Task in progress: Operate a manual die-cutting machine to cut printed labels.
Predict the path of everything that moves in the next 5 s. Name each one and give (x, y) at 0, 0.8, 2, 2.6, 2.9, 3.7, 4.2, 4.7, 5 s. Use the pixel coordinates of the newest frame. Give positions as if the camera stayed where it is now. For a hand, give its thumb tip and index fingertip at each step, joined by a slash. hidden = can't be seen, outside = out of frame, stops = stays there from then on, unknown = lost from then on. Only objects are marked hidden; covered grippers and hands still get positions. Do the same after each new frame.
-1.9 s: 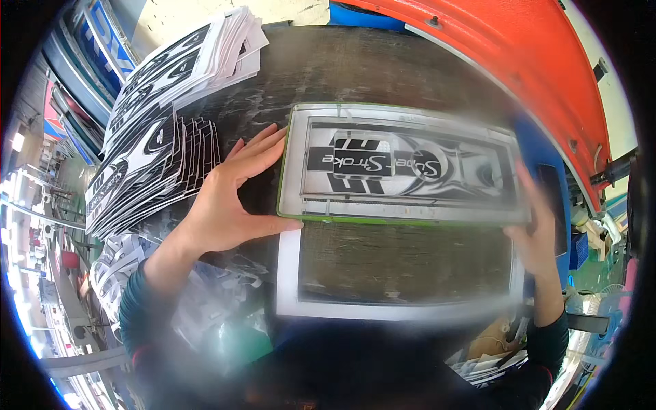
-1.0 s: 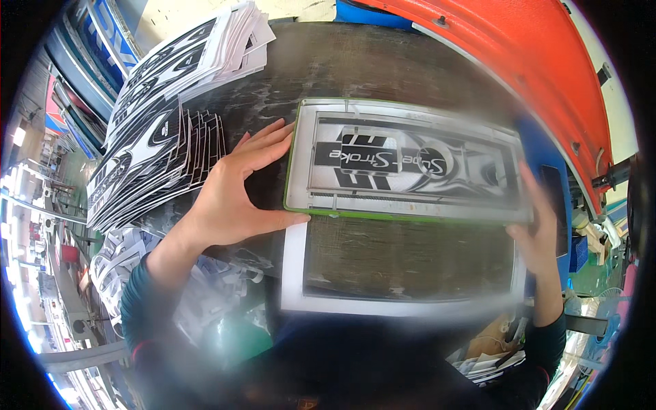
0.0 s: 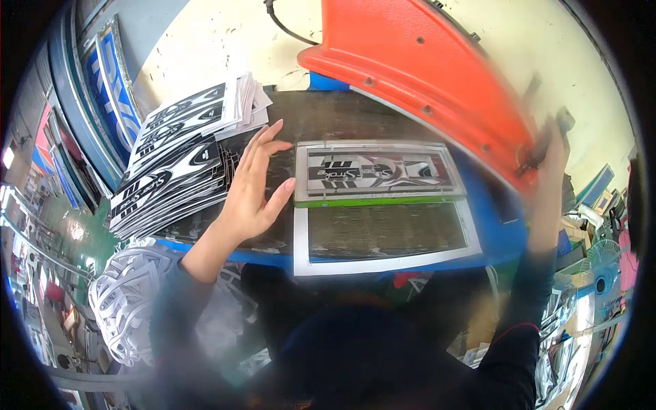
clear cutting die with green edge: (377, 172) (377, 172) (377, 172) (377, 172) (377, 172) (377, 172) (370, 175) (365, 163) (379, 124)
orange press swing head: (430, 72) (433, 139) (384, 138) (423, 138) (437, 117) (444, 90) (426, 86) stops
left hand: (287, 179)/(287, 145) (370, 174)/(383, 63) (203, 158)/(140, 108) (305, 210)/(278, 128) (301, 217)/(286, 135) (296, 221)/(286, 140) (300, 224)/(295, 141) (307, 220)/(292, 137) (304, 186)/(302, 141)
right hand: (549, 115)/(546, 123) (533, 112)/(556, 86) (530, 119)/(548, 108) (553, 116)/(572, 111) (590, 154)/(553, 113) (547, 109)/(548, 115) (407, 216)/(415, 175) (414, 202)/(423, 170) (434, 181)/(440, 160)

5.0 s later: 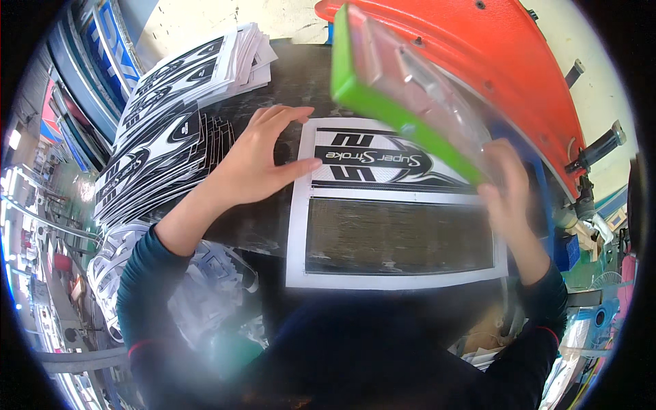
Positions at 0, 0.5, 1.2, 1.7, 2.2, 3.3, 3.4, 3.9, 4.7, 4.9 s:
clear cutting die with green edge: (415, 97) (513, 105) (543, 93) (570, 86) (569, 118) (574, 146) (577, 146) (576, 153) (397, 176) (396, 177)
white-bordered label sheet: (398, 196) (398, 196) (398, 196) (398, 196) (119, 83) hidden hidden hidden hidden hidden
black and white SuperStroke label: (392, 161) (410, 166) (150, 121) (144, 153) stops
white-bordered label sheet: (176, 77) (176, 77) (176, 77) (176, 77) (176, 77) (320, 30) (348, 57) (401, 154) (392, 136) (392, 136)
left hand: (311, 165)/(312, 108) (336, 189)/(346, 183) (83, 149)/(86, 141) (293, 202)/(295, 146) unknown
right hand: (476, 186)/(486, 157) (532, 175)/(508, 147) (549, 170)/(529, 145) (566, 177)/(556, 150) (570, 209)/(560, 178) (557, 208)/(545, 182) (558, 207)/(546, 181) (559, 217)/(547, 182) (437, 234)/(463, 190) (435, 235)/(457, 191)

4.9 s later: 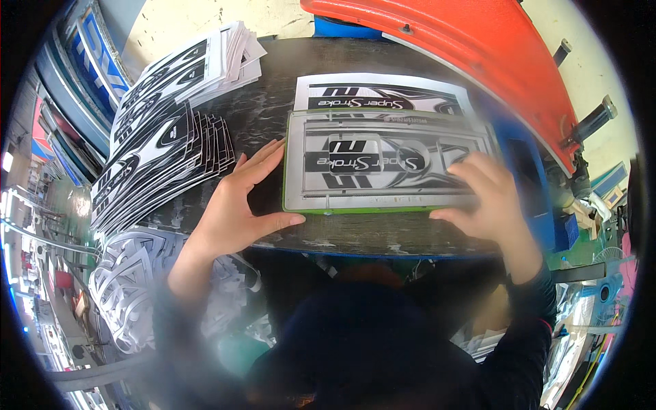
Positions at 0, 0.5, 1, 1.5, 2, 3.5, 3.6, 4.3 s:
clear cutting die with green edge: (392, 163) (386, 163) (385, 164) (405, 167) (414, 165) (414, 166) (411, 164) (387, 160)
left hand: (296, 223)/(285, 144) (293, 221)/(284, 148) (294, 222)/(285, 148) (272, 228)/(276, 150) (277, 223)/(264, 150) (272, 223)/(258, 150) (271, 226)/(258, 153) (286, 231)/(286, 152)
right hand: (435, 217)/(454, 171) (432, 218)/(450, 173) (432, 218)/(450, 173) (467, 211)/(488, 137) (469, 217)/(486, 148) (468, 220)/(484, 151) (468, 221)/(483, 152) (482, 214)/(491, 154)

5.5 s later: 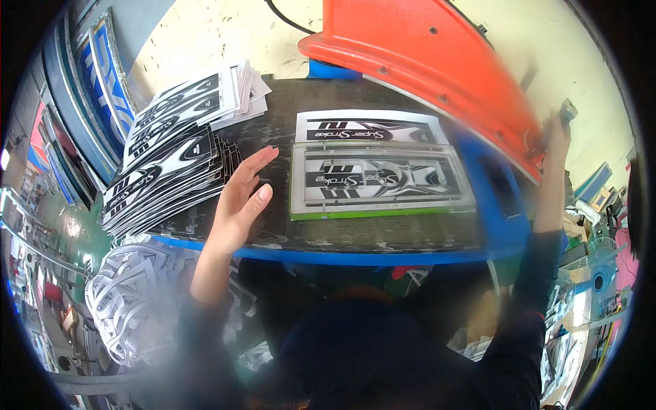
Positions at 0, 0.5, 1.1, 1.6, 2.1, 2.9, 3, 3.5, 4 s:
orange press swing head: (436, 67) (434, 81) (422, 138) (381, 137) (374, 142) (421, 120) (435, 115) (440, 80) (439, 71)
left hand: (269, 187)/(269, 148) (381, 229)/(388, 149) (357, 148)/(335, 31) (187, 61)/(160, 94) (177, 106)/(159, 86) (304, 228)/(268, 146) (302, 232)/(274, 151) (297, 233)/(279, 167) (297, 234)/(287, 172)
right hand: (552, 109)/(552, 115) (543, 149)/(535, 134) (549, 133)/(577, 112) (537, 123)/(564, 108) (530, 131)/(560, 113) (562, 120)/(582, 108) (562, 130)/(572, 109) (561, 116)/(557, 129) (552, 103)/(552, 113)

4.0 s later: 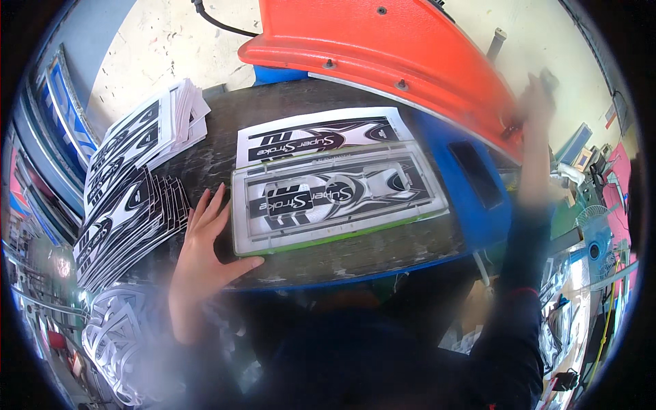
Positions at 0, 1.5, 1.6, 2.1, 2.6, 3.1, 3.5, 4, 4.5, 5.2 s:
clear cutting die with green edge: (338, 197) (433, 95) (435, 98) (450, 98) (457, 65) (465, 58) (400, 88) (334, 159) (325, 183) (318, 186)
orange press swing head: (395, 53) (400, 75) stops
white-bordered label sheet: (328, 156) (328, 156) (328, 156) (328, 156) (328, 156) (327, 171) (341, 211) (339, 213) (340, 231) (340, 231)
black and white SuperStroke label: (336, 195) (336, 199) (336, 200) (343, 235) (102, 227) (107, 218) stops
left hand: (254, 266)/(233, 201) (268, 202)/(253, 182) (269, 205)/(255, 193) (272, 285)/(275, 269) (56, 250)/(53, 246) (328, 199)/(319, 154) (332, 266)/(333, 199) (250, 237)/(230, 175) (245, 250)/(227, 181) (241, 251)/(227, 185)
right hand: (527, 74)/(529, 84) (465, 174)/(431, 157) (468, 172)/(432, 154) (469, 163)/(435, 149) (482, 159)/(451, 145) (486, 168)/(465, 143) (459, 179)/(471, 146) (394, 204)/(405, 160) (380, 219)/(386, 173) (380, 221)/(386, 175)

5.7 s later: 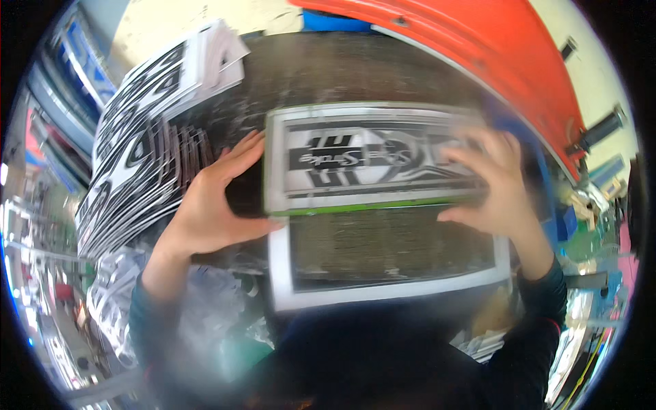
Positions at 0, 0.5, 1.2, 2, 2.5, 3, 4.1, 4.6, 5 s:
clear cutting die with green edge: (377, 159) (391, 161) (395, 159) (395, 160) (396, 161) (395, 160) (373, 157) stops
left hand: (267, 226)/(261, 143) (256, 229)/(252, 149) (250, 229)/(246, 150) unknown
right hand: (443, 210)/(454, 139) (460, 208)/(476, 132) (459, 214)/(476, 138) (459, 214)/(475, 139) (460, 215)/(477, 139) (460, 215)/(476, 139) (472, 213)/(483, 141) (473, 209)/(485, 140) unknown

